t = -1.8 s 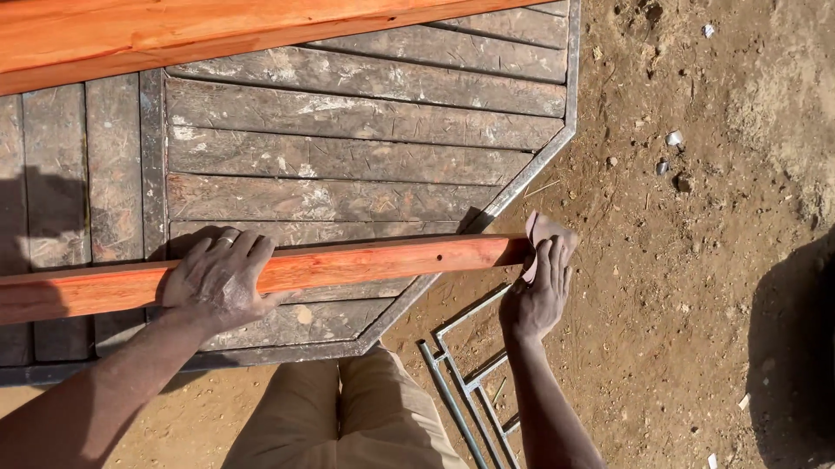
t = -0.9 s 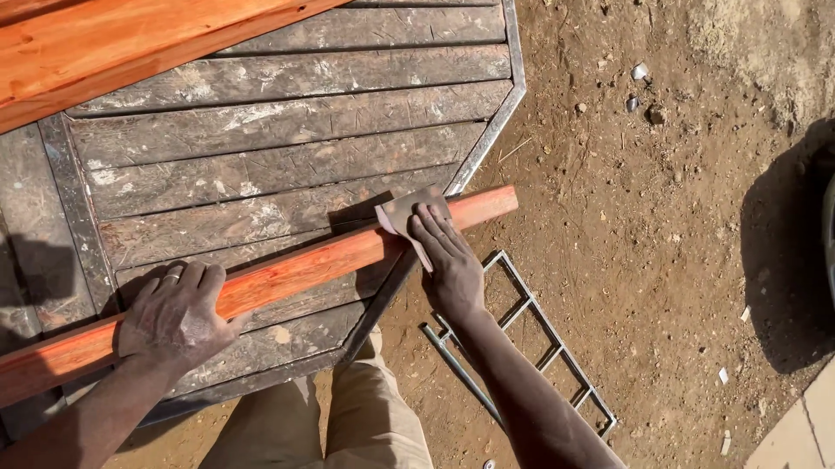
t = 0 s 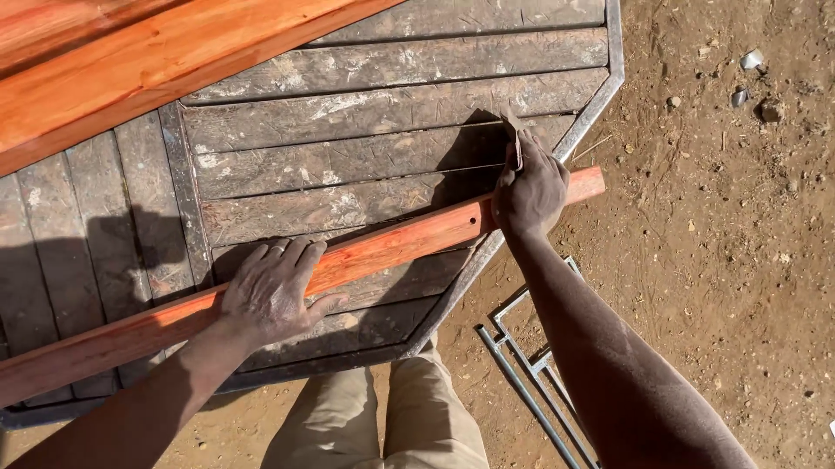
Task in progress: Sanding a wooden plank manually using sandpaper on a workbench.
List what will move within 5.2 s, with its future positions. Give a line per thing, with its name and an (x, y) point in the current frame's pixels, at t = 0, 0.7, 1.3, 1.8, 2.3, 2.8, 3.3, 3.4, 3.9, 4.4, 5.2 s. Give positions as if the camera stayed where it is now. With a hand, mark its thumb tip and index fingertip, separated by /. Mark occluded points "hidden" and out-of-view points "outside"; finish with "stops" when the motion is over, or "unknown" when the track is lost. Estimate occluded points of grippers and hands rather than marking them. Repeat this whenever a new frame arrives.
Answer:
narrow orange wooden plank: (326, 268) (290, 263) (302, 244) (305, 244) (314, 240) (305, 246) (309, 250) (312, 246) (313, 246) (305, 256) (308, 253)
sandpaper sheet: (515, 141) (334, 233) (413, 166) (349, 198) (457, 152) (321, 243) (439, 156) (553, 98) (418, 162) (341, 208) (426, 151)
left hand: (337, 295)/(315, 245) (327, 277)/(288, 244) (316, 271)/(288, 239) (308, 273)/(285, 242) (311, 273)/(287, 239) (308, 281)/(290, 237) (316, 272)/(287, 245) (318, 276)/(288, 251) (319, 274)/(287, 243) (312, 289)/(276, 243) (321, 276)/(289, 250)
right hand: (508, 155)/(517, 129) (365, 270)/(334, 232) (414, 234)/(397, 180) (376, 252)/(346, 207) (421, 218)/(425, 171) (355, 276)/(324, 227) (450, 206)/(437, 163) (522, 152)/(524, 117) (456, 189)/(444, 141) (375, 254)/(354, 209) (464, 205)/(430, 157)

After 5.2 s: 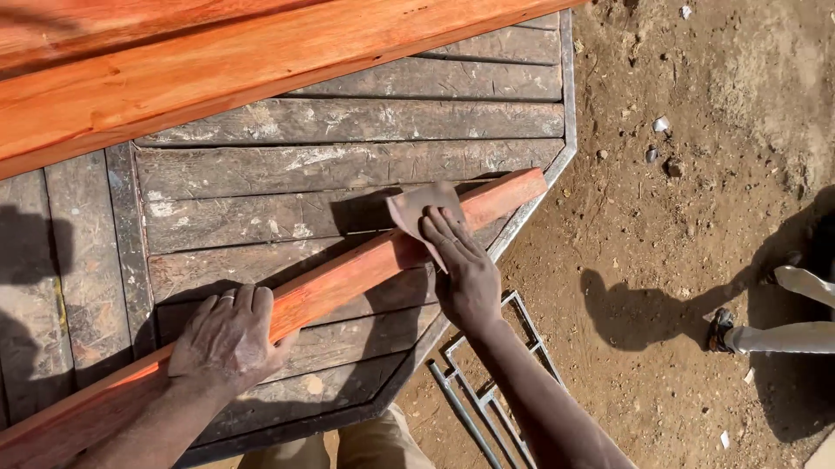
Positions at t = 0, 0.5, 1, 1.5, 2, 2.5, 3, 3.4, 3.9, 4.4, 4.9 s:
narrow orange wooden plank: (290, 307) (294, 299) (315, 300) (316, 289) (301, 260) (297, 272) (268, 267) (289, 254) (277, 277) (176, 349) (208, 334)
sandpaper sheet: (424, 215) (441, 186) (536, 145) (578, 173) (464, 158) (411, 189) (334, 220) (460, 123) (409, 178) (284, 295) (269, 282)
left hand: (303, 333)/(269, 304) (303, 335)/(266, 309) (301, 333)/(263, 309) (297, 331)/(261, 304) (285, 302)/(244, 288) (289, 306)/(249, 286) (283, 293)/(248, 286) (286, 297)/(243, 286) (287, 304)/(252, 276) (229, 303)/(222, 255) (290, 310)/(281, 257)
right hand: (457, 267)/(430, 223) (480, 221)/(464, 184) (550, 154)/(544, 162) (588, 183)/(579, 188) (507, 187)/(493, 148) (423, 232)/(416, 190) (368, 267)/(350, 215) (455, 185)/(454, 140) (412, 227)/(409, 190) (314, 271)/(309, 233) (355, 117)/(391, 114)

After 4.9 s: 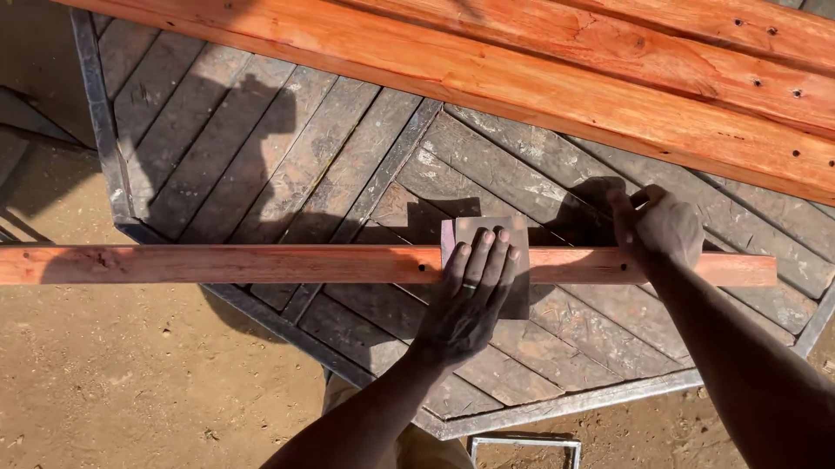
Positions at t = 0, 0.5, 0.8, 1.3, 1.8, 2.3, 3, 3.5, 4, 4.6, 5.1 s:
narrow orange wooden plank: (365, 264) (351, 266) (355, 256) (334, 252) (336, 256) (338, 250) (368, 255) (367, 252) (373, 252) (396, 258) (356, 259)
sandpaper sheet: (487, 261) (426, 267) (246, 258) (245, 271) (237, 285) (393, 271) (495, 276) (461, 289) (450, 272) (270, 288) (140, 280)
left hand: (485, 293)/(511, 249) (450, 292)/(448, 252) (292, 283)/(283, 251) (285, 303)/(277, 272) (271, 312)/(274, 285) (412, 311)/(424, 278) (491, 308)/(501, 263) (469, 331)/(474, 292) (480, 307)/(468, 266) (335, 305)/(318, 279) (195, 288)/(184, 257)
right hand: (612, 186)/(637, 202) (615, 187)/(636, 213) (622, 179)/(637, 203) (611, 169)/(634, 217) (600, 172)/(622, 222) (613, 170)/(633, 218) (616, 169)/(631, 219) (623, 169)/(635, 219) (629, 170)/(634, 215) (649, 177)/(629, 206) (644, 181)/(623, 211)

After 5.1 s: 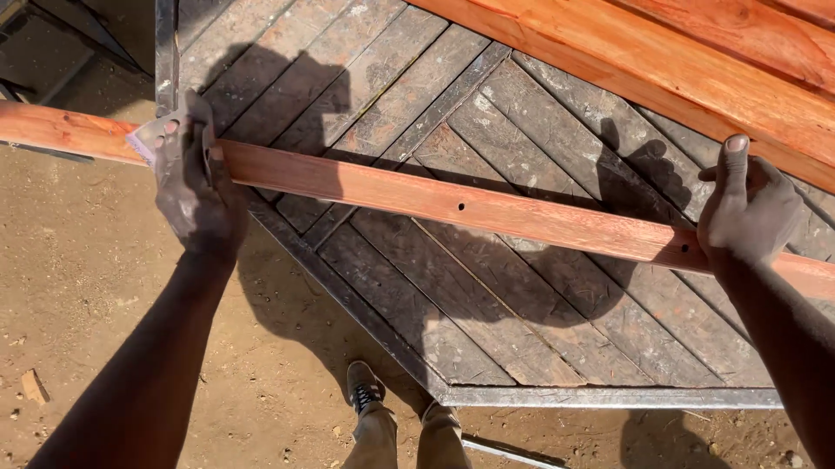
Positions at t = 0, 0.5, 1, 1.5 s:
narrow orange wooden plank: (391, 191) (331, 182) (302, 205) (299, 197)
sandpaper sheet: (176, 137) (227, 143) (350, 183) (324, 186)
left hand: (229, 161)/(223, 130) (256, 180)/(255, 146) (333, 220)/(354, 180) (315, 222)/(321, 184)
right hand: (735, 132)/(696, 177) (467, 241)/(489, 223) (503, 280)/(516, 219) (476, 271)/(498, 217)

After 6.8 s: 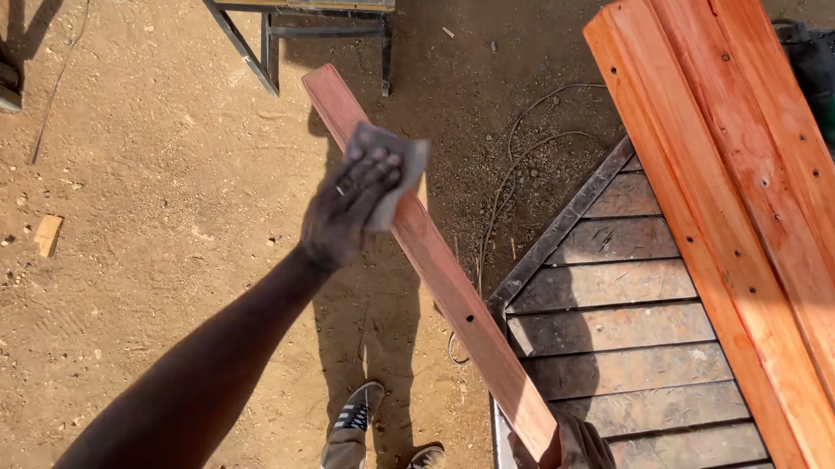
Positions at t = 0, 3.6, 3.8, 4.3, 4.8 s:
narrow orange wooden plank: (459, 302) (437, 293) (431, 270) (442, 288) (531, 418)
sandpaper sheet: (389, 169) (296, 100) (466, 345) (523, 434) (459, 463)
left hand: (378, 219)/(391, 182) (303, 133)/(303, 98) (448, 392)/(468, 344) outside/(525, 438) (441, 437)/(440, 461)
right hand: (520, 440)/(549, 429) (514, 439)/(544, 433) (514, 438)/(541, 429) (523, 468)/(541, 455) (542, 459)/(564, 440)

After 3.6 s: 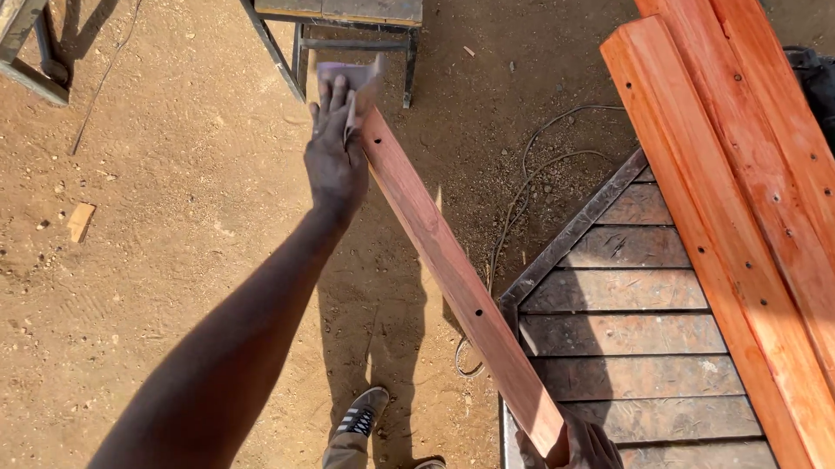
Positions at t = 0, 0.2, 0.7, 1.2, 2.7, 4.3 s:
narrow orange wooden plank: (459, 284) (455, 262) (464, 280) (549, 403) (573, 439) outside
sandpaper sheet: (347, 89) (492, 322) (542, 412) (478, 436) (536, 417) outside
left hand: (351, 118)/(353, 88) (473, 365)/(493, 322) (513, 455)/(543, 416) (462, 409)/(459, 434) (422, 189)/(457, 162) (491, 315)/(513, 300)
right hand: (528, 428)/(559, 425) (529, 428)/(556, 422) (537, 458)/(555, 447) (558, 442)/(580, 427) (490, 422)/(538, 395) outside

